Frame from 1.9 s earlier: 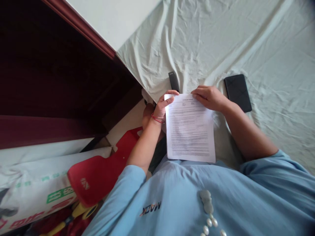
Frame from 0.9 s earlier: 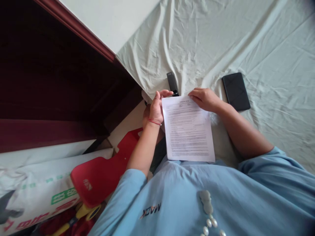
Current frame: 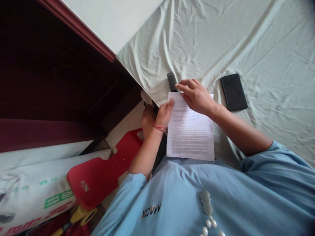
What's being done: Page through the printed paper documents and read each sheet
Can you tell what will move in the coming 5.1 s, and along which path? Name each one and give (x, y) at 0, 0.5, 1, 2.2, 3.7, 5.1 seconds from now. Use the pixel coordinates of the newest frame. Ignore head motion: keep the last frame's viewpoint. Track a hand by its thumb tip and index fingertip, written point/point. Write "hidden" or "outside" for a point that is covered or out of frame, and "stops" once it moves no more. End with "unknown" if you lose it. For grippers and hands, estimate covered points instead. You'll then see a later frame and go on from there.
left hand: (173, 98)/(177, 107) (175, 96)/(176, 106) (169, 96)/(171, 103) (176, 127)/(182, 131) (178, 124)/(182, 132) (175, 130)/(179, 133)
right hand: (183, 94)/(173, 89) (178, 94)/(169, 91) (182, 92)/(181, 96) (186, 91)/(186, 96) (162, 74)/(162, 70) (210, 113)/(208, 107)

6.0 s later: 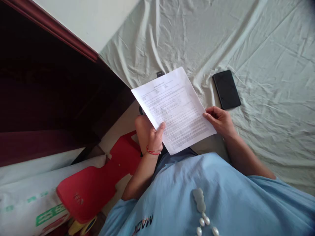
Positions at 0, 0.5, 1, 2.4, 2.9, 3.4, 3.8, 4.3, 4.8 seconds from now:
stack of printed paper documents: (175, 110) (180, 103) (180, 108) (141, 115) (119, 102) (191, 116) (192, 114) (194, 115) (191, 118)
left hand: (165, 122)/(161, 115) (174, 120)/(174, 119) (171, 124)/(169, 120) (124, 125)/(131, 124) (90, 125)/(101, 120) (172, 123)/(173, 129) (175, 123)/(172, 126) (180, 128)/(179, 122) (175, 117)/(172, 109)
right hand: (202, 114)/(204, 115) (204, 110)/(207, 113) (200, 114)/(205, 114) (205, 112)/(206, 116) (206, 112)/(206, 119) (211, 105)/(210, 116) (205, 112)/(203, 110) (211, 111)/(207, 109) (209, 114)/(203, 111)

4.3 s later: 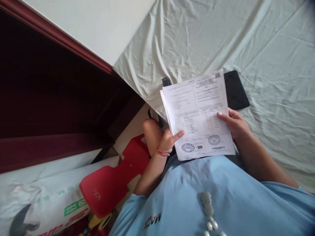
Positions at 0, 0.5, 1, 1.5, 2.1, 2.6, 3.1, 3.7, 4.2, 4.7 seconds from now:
stack of printed paper documents: (198, 117) (196, 120) (195, 121) (194, 121) (193, 122) (193, 123) (196, 124) (201, 127) stops
left hand: (185, 131)/(184, 124) (179, 121)/(177, 113) (177, 117)/(178, 113) (172, 115)/(176, 114) (172, 114)/(176, 114) (176, 115)/(178, 115) (183, 120)/(185, 116) (185, 119)/(189, 117) (187, 118)/(191, 120) (185, 117)/(190, 120)
right hand: (216, 113)/(213, 111) (214, 116)/(208, 113) (214, 112)/(208, 115) (212, 114)/(209, 113) (212, 113)/(208, 112) (212, 112)/(213, 115) (217, 111)/(222, 96) (183, 96)/(180, 98) (174, 105)/(169, 106) (177, 96)/(172, 97)

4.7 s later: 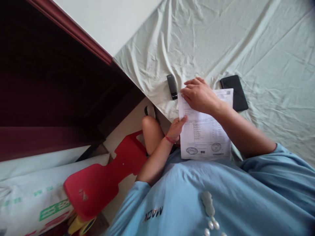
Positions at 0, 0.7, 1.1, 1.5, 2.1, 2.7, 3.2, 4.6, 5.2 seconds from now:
stack of printed paper documents: (205, 126) (205, 126) (202, 127) (195, 126) (189, 123) (188, 122) (189, 123) (198, 130) (199, 122)
left hand: (188, 115)/(192, 119) (185, 114)/(191, 119) (182, 116)/(187, 120) (175, 117)/(181, 120) (170, 118)/(174, 117) (170, 118)/(171, 115) (163, 113)/(169, 111) (177, 113)/(180, 118) (181, 118)/(180, 122)
right hand: (182, 94)/(176, 95) (187, 94)/(178, 92) (194, 92)/(192, 97) (205, 92)/(205, 96) unknown

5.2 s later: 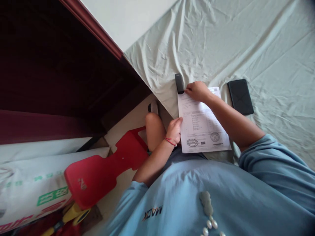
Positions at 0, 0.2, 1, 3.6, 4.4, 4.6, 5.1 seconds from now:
stack of printed paper documents: (203, 122) (203, 121) (203, 123) (196, 124) (197, 124) (196, 125) (194, 113)
left hand: (186, 116)/(184, 121) (186, 116)/(184, 122) (185, 117)/(186, 123) (188, 134)/(188, 132) (188, 134)/(189, 132) (185, 136)/(187, 135) (185, 126)/(186, 122)
right hand: (186, 90)/(186, 94) (186, 88)/(185, 91) (192, 95)/(180, 91) unknown

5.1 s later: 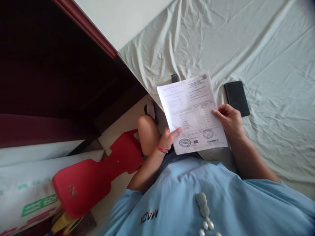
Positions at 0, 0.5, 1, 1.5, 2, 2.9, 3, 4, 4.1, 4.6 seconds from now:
stack of printed paper documents: (192, 115) (193, 110) (192, 111) (195, 109) (195, 109) (191, 115) (193, 113) (194, 111) (195, 111) (196, 108)
left hand: (183, 127)/(183, 124) (173, 124)/(171, 127) (174, 127)/(171, 123) (168, 123)/(169, 123) (167, 124)/(165, 122) (168, 124)/(168, 122) (166, 122)/(167, 121) (170, 122)/(172, 122) (170, 122)/(171, 122) (164, 122)/(165, 120)
right hand: (211, 110)/(216, 113) (216, 109)/(216, 114) (212, 112)/(214, 112) (214, 111)/(216, 115) (215, 111)/(219, 114) (208, 115)/(211, 114) (210, 114)/(213, 115) (209, 114)/(210, 113) (209, 114)/(210, 113) (214, 109)/(216, 108)

